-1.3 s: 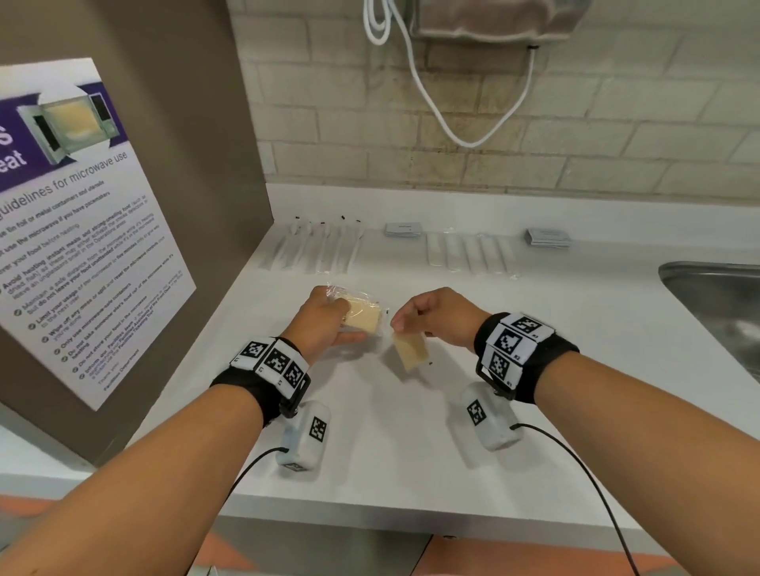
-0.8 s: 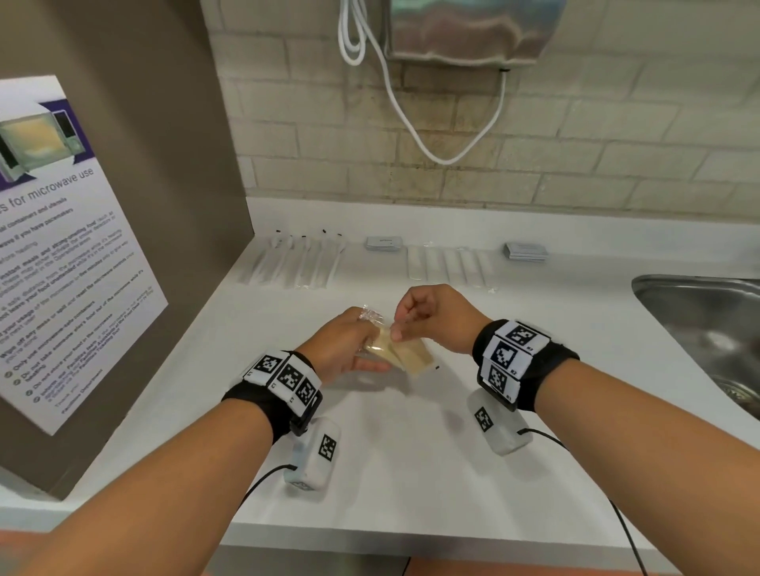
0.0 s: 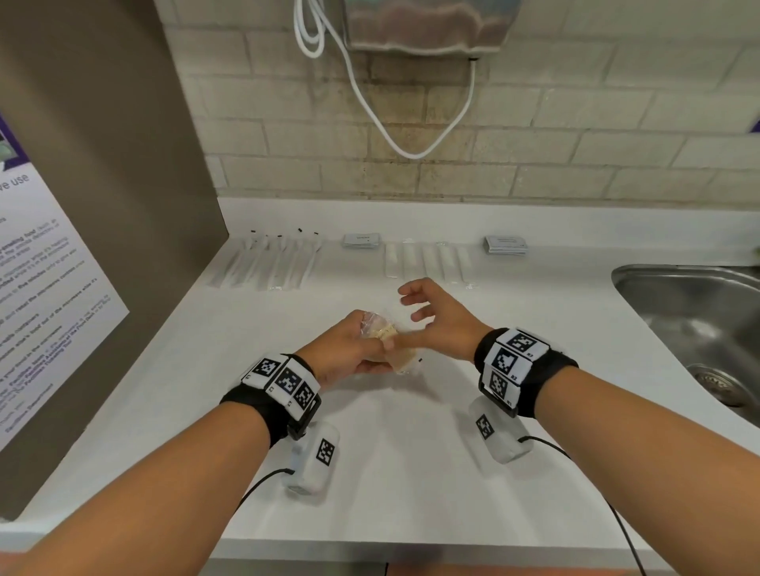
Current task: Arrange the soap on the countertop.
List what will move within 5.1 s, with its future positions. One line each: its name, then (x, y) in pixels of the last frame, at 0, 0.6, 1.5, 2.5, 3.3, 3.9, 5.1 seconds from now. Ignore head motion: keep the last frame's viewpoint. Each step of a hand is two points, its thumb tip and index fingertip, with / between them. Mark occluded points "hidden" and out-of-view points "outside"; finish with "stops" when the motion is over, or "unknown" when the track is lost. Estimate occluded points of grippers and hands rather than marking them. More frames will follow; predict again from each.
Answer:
wrapped beige soap bars: (381, 331) (389, 377) (386, 377) (372, 323) (354, 261) stops
wrapped beige soap bar: (400, 355) (391, 384) (386, 385) (373, 327) (354, 257) stops
left hand: (396, 349)/(395, 327) (379, 388)/(381, 362) (374, 384)/(382, 351) (361, 324)/(354, 296) (349, 256)/(335, 244) (345, 252)/(340, 242) (348, 272)/(351, 262)
right hand: (387, 340)/(397, 296) (409, 389)/(394, 361) (400, 390)/(396, 367) (387, 332)/(390, 327) (364, 260)/(372, 255) (358, 248)/(369, 253) (363, 271)/(363, 258)

